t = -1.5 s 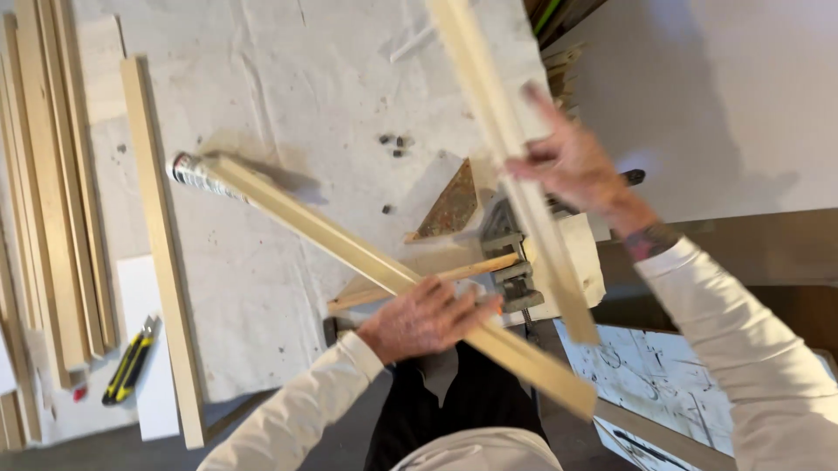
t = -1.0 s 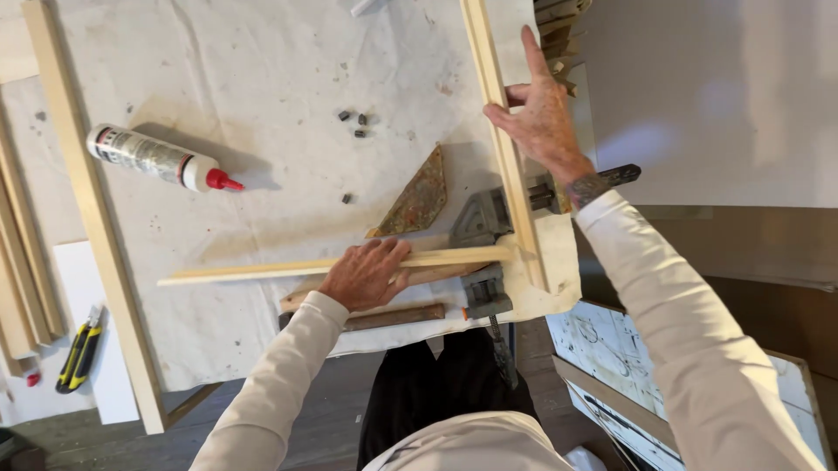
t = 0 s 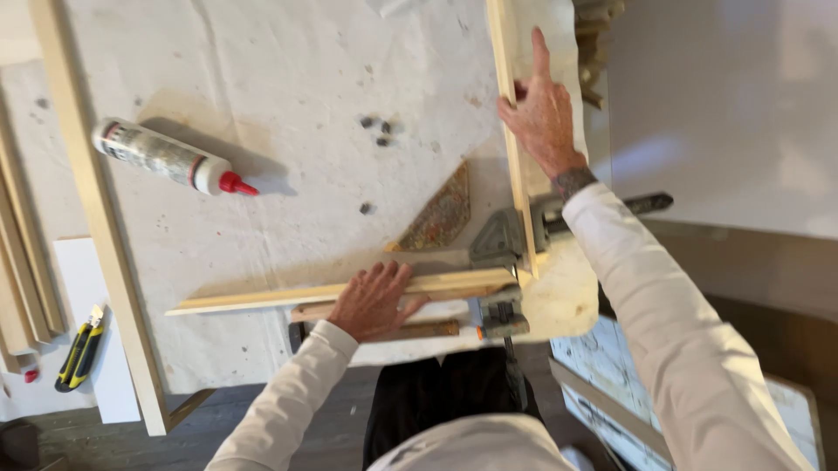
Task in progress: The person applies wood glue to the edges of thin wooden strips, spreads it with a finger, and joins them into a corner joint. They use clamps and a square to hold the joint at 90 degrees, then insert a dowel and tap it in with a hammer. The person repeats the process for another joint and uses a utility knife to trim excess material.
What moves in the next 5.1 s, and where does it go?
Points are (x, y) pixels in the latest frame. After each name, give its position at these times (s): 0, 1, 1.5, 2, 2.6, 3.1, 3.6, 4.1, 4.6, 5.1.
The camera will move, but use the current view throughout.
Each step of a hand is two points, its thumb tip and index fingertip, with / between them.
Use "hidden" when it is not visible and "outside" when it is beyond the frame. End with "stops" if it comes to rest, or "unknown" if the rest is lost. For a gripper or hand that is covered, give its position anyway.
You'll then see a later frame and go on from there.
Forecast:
long mitered wooden strip: (505, 85) (497, 91) (496, 95) (492, 75) (493, 75) (488, 76) (494, 78) (489, 76) (491, 83) (505, 89)
small white spacer strip: (397, 5) (397, 5) (397, 5) (397, 5) outside outside outside outside outside hidden
left hand: (426, 299)/(404, 278) (414, 289)/(397, 279) (423, 294)/(406, 283) (424, 13)/outside outside outside outside outside outside (350, 211)/(362, 157)
right hand: (507, 96)/(538, 31) (496, 87)/(533, 33) (490, 91)/(522, 35) (497, 84)/(535, 21) (512, 80)/(554, 21) (508, 83)/(550, 23) (512, 82)/(546, 24) (510, 79)/(540, 32) (506, 77)/(539, 32) (576, 206)/(523, 187)

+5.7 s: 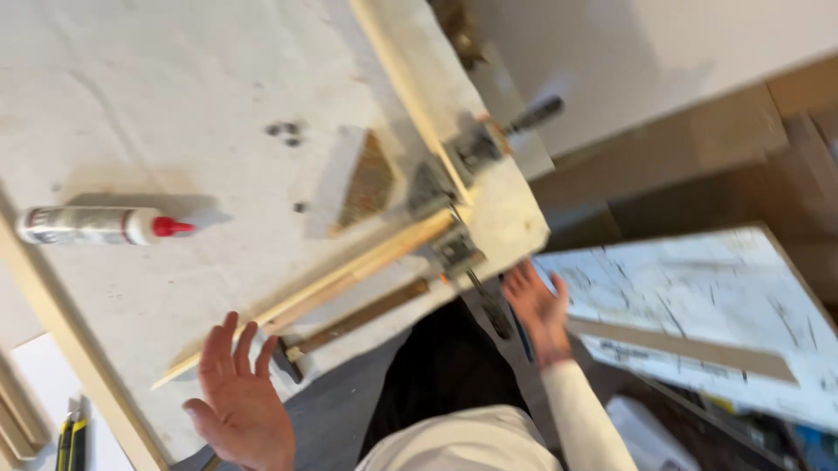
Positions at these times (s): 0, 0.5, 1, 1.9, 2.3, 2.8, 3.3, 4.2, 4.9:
long mitered wooden strip: (390, 63) (390, 63) (390, 63) (390, 63) (405, 97) (397, 89) (398, 91) (394, 87) (387, 79)
shorter mitered wooden strip: (301, 294) (301, 294) (301, 294) (301, 294) (304, 290) (301, 285) (301, 281) (306, 258) (306, 258)
short scrap wood piece with angled end: (360, 268) (360, 268) (360, 268) (360, 268) (367, 261) (365, 259) (362, 259) (413, 224) (413, 224)
paint-stained triangular square: (367, 186) (367, 186) (367, 186) (367, 186) (367, 186) (367, 186) (367, 186) (367, 186) (412, 156)
left hand: (190, 405)/(216, 330) (250, 412)/(294, 320) outside/(287, 343) (378, 275)/(367, 240) (351, 282)/(359, 240) (341, 276)/(357, 238) (346, 271)/(350, 255) (385, 221)/(374, 202) (403, 172)/(392, 152)
right hand: (552, 274)/(524, 261) (559, 285)/(528, 269) outside/(363, 456) (488, 175)/(486, 146) (417, 119)/(410, 71) (404, 100)/(399, 55) (405, 103)/(405, 65) (400, 99)/(402, 67) (407, 97)/(404, 72)

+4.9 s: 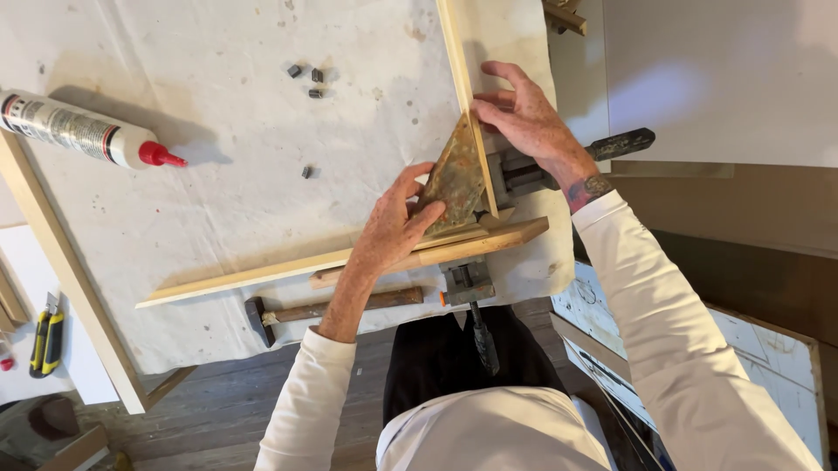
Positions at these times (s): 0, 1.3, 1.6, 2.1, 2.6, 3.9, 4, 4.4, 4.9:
gray corner clamp with black screw handles: (491, 196) (491, 196) (486, 205) (471, 212) (483, 211) (485, 205) (485, 203) (494, 204) (501, 194)
left hand: (439, 204)/(434, 170) (440, 264)/(460, 259) (469, 261)/(471, 246) (460, 258)/(471, 248) (467, 258)/(467, 248) (465, 253)/(465, 246) (463, 251)/(464, 246) (459, 250)/(468, 247) (473, 257)/(487, 208)
right hand: (474, 109)/(482, 69) (517, 325)/(518, 306) (469, 356)/(490, 331) (492, 329)/(468, 331) (484, 347)/(470, 353) (483, 324)/(456, 333) (447, 333)/(456, 340) (449, 338)/(472, 345) (470, 55)/(488, 19)

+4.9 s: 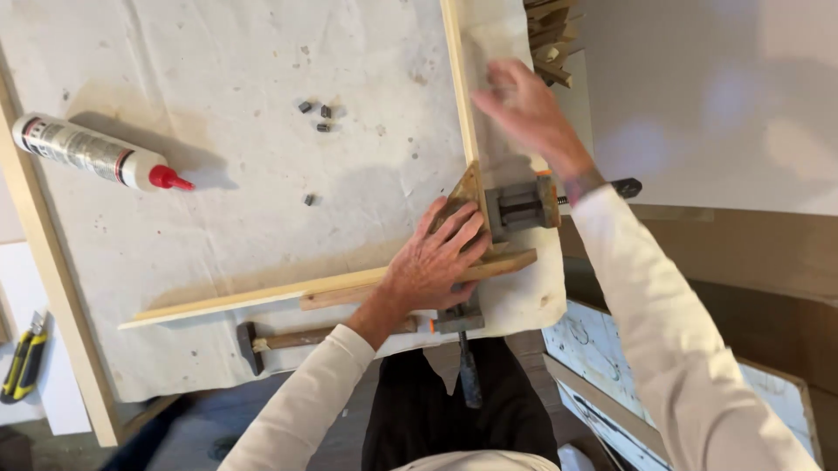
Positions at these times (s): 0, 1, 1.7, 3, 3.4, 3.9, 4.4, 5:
gray corner clamp with black screw handles: (495, 225) (495, 225) (491, 229) (496, 224) (499, 219) (501, 220) (500, 222) (509, 216)
right hand: (470, 94)/(487, 65) (511, 118)/(508, 72) (603, 177)/(602, 201) (613, 194)/(607, 186) (615, 196)/(611, 179) (610, 189)/(608, 183) (587, 206)/(601, 206) (588, 213)/(608, 190)

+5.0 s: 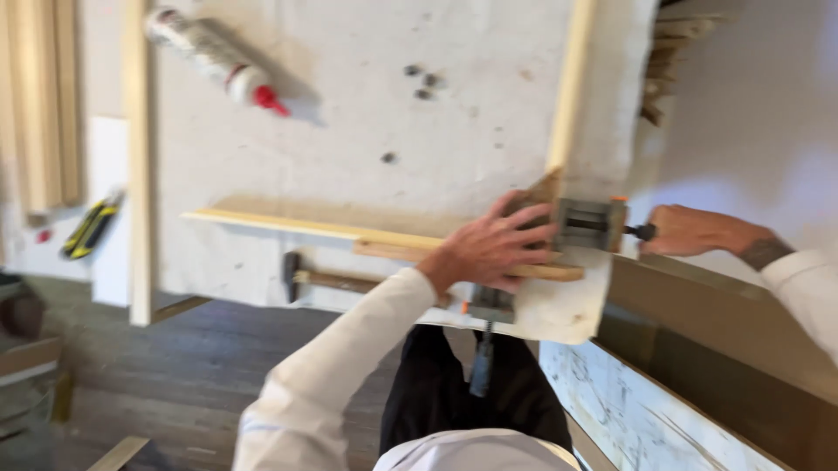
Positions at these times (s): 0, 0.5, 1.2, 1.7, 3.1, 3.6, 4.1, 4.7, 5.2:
shorter mitered wooden strip: (354, 232) (354, 232) (354, 232) (354, 232) (393, 246) (388, 249) (388, 247) (386, 258) (389, 251)
short scrap wood piece with angled end: (465, 260) (465, 260) (465, 260) (465, 260) (442, 261) (441, 263) (440, 263) (455, 270) (457, 268)
paint-stained triangular square: (537, 203) (534, 198) (534, 196) (536, 197) (521, 225) (521, 225) (521, 225) (532, 206) (533, 203)
gray corner clamp with black screw handles: (560, 233) (548, 236) (535, 237) (544, 242) stops
left hand: (516, 292)/(550, 252) (531, 279)/(545, 246) (530, 270)/(547, 245) (529, 271)/(557, 243) (447, 253)/(451, 245) (443, 253)/(448, 244) (443, 252)/(447, 244) (513, 270)/(561, 268) (511, 268)/(561, 267)
right hand: (642, 252)/(670, 235) (525, 357)/(492, 349) (495, 366)/(468, 367) (481, 299)/(574, 293) (486, 284)/(527, 272) (489, 285)/(533, 267) (490, 284)/(539, 264) (488, 285)/(531, 270) (493, 286)/(535, 270)

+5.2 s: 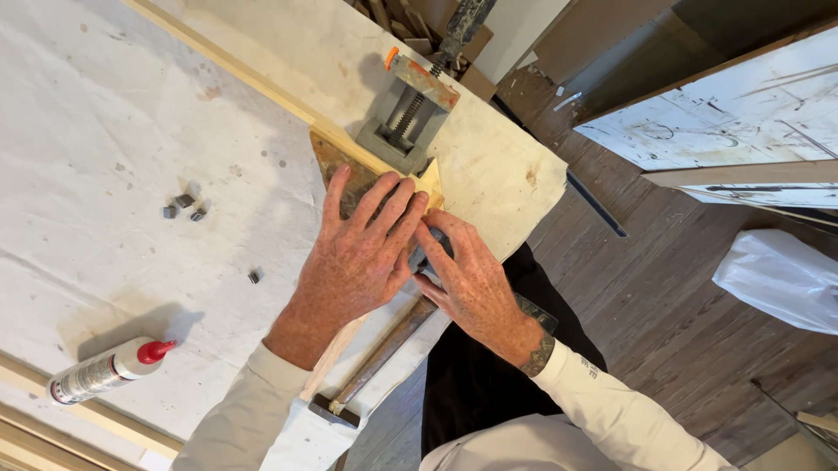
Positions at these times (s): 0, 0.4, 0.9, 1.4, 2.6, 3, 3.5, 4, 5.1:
shorter mitered wooden strip: (334, 338) (330, 343) (325, 350) (326, 349) (395, 198) (408, 220) (321, 346) (304, 367) (304, 367)
short scrap wood piece with angled end: (364, 307) (371, 310) (369, 309) (369, 306) (372, 279) (361, 306) (358, 310) stops
paint-stained triangular square: (344, 177) (350, 180) (345, 182) (347, 182) (301, 150) (328, 168) (305, 197) (289, 237) (289, 237)
left hand: (398, 249)/(422, 197) (405, 242)/(428, 201) (402, 238)/(417, 200) (400, 237)/(418, 198) (398, 216)/(413, 191) (403, 243)/(415, 195) (399, 247)/(411, 192) (397, 248)/(400, 182) (383, 272)/(378, 279)
right hand: (416, 269)/(413, 225) (413, 278)/(415, 228) (513, 328)/(522, 302) (528, 296)/(536, 325) (491, 325)/(531, 308) (463, 238)/(472, 171) (417, 254)/(445, 171) (487, 275)/(500, 180) (497, 271)/(483, 199)

